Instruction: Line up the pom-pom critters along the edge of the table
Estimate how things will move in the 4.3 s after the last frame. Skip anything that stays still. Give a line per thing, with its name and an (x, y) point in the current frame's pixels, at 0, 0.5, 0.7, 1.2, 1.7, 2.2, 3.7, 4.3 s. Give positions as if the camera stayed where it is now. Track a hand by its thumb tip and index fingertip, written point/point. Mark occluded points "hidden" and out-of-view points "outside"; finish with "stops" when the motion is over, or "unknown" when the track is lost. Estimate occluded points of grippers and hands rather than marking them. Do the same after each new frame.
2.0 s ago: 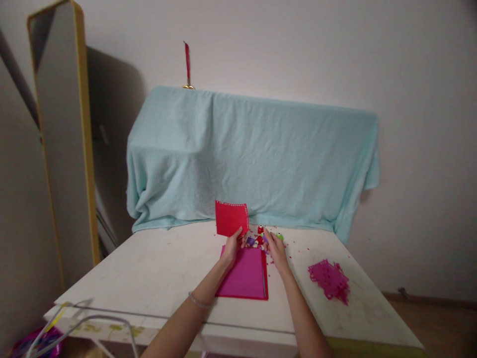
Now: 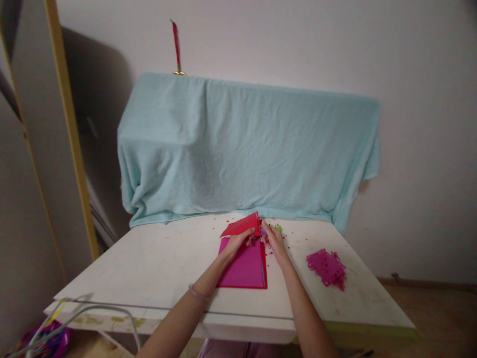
right hand: (264, 224)/(263, 235) (263, 224)/(261, 234) (260, 226)/(258, 235) (253, 234)/(256, 240) stops

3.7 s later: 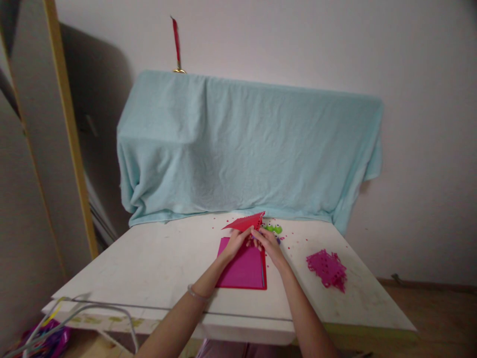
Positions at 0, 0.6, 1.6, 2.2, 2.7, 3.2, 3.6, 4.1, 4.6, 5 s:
right hand: (254, 231)/(253, 238) (253, 230)/(253, 239) (254, 231)/(252, 239) (254, 231)/(252, 239) (266, 223)/(261, 233) (267, 223)/(262, 234) (268, 223)/(263, 227) (269, 223)/(263, 222) stops

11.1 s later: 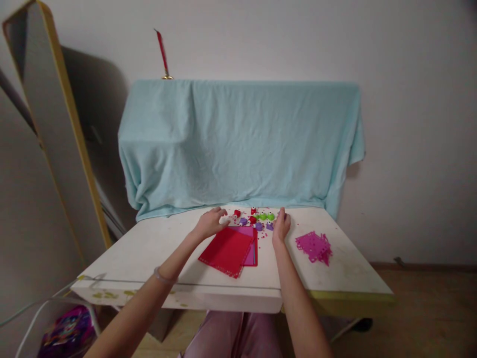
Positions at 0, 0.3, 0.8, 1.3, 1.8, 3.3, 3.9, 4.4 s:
purple googly-eyed critter: hidden (282, 211) (282, 218) (288, 220) (281, 215) hidden hidden hidden
purple googly-eyed critter: (243, 222) (243, 222) (239, 217) (221, 211) (221, 215) (223, 217) (230, 203) (230, 205)
purple googly-eyed critter: (270, 226) (270, 226) (270, 226) (270, 226) (270, 226) (278, 218) (286, 220) (287, 221)
left hand: (229, 222)/(228, 216) (242, 221)/(240, 216) (241, 219)/(242, 215) (224, 211)/(222, 209) (225, 215)/(223, 213) (228, 219)/(226, 214) (231, 205)/(231, 201) (230, 207)/(233, 207)
right hand: (283, 209)/(277, 213) (276, 210)/(283, 210) (280, 217)/(283, 213) (284, 216)/(287, 217) (275, 212)/(278, 213) (278, 219)/(280, 215) (276, 217)/(274, 217) (274, 217)/(273, 219)

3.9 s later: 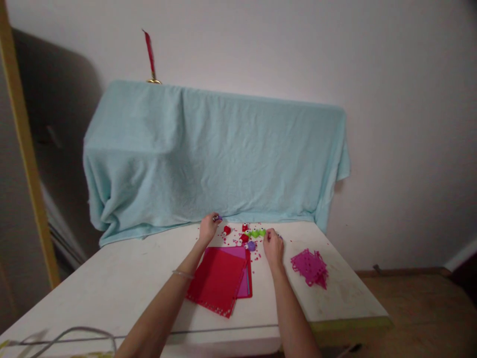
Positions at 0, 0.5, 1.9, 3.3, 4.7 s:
red googly-eyed critter: (227, 230) (227, 230) (231, 218) hidden (233, 224)
red googly-eyed critter: (244, 239) (244, 239) (244, 239) (236, 223) (213, 225)
left hand: (219, 221)/(219, 216) (218, 224)/(221, 223) (228, 224)/(232, 221) (239, 228)/(237, 226) (217, 222)/(214, 222)

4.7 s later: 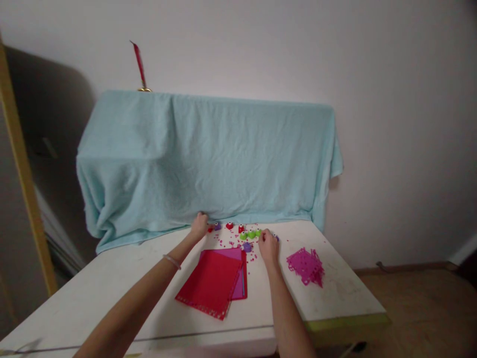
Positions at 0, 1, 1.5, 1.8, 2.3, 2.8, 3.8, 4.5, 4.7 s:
purple googly-eyed critter: (247, 247) (201, 232) stops
green googly-eyed critter: (244, 236) (244, 236) (244, 236) (246, 233) (264, 223) stops
green googly-eyed critter: (252, 235) (252, 235) (252, 235) (252, 235) (252, 235) (252, 235) (263, 226) (263, 230) (263, 230)
green googly-eyed critter: (258, 233) (258, 233) (258, 233) (258, 233) (258, 233) (258, 233) (273, 231) (275, 229) hidden
left hand: (214, 225)/(211, 224) (201, 239)/(202, 234) (239, 233)/(239, 225) (245, 233)/(245, 231) (262, 226)/(264, 224) (249, 239)/(250, 235) (266, 225)/(262, 221) (253, 226)/(256, 222) (243, 255)/(245, 245)
right hand: (264, 235)/(261, 236) (263, 235)/(262, 236) (263, 235)/(262, 236) (263, 235)/(261, 236) (263, 236)/(261, 235) (271, 230)/(269, 227) (285, 233)/(283, 230) (271, 234)/(267, 228) (269, 233)/(265, 229)

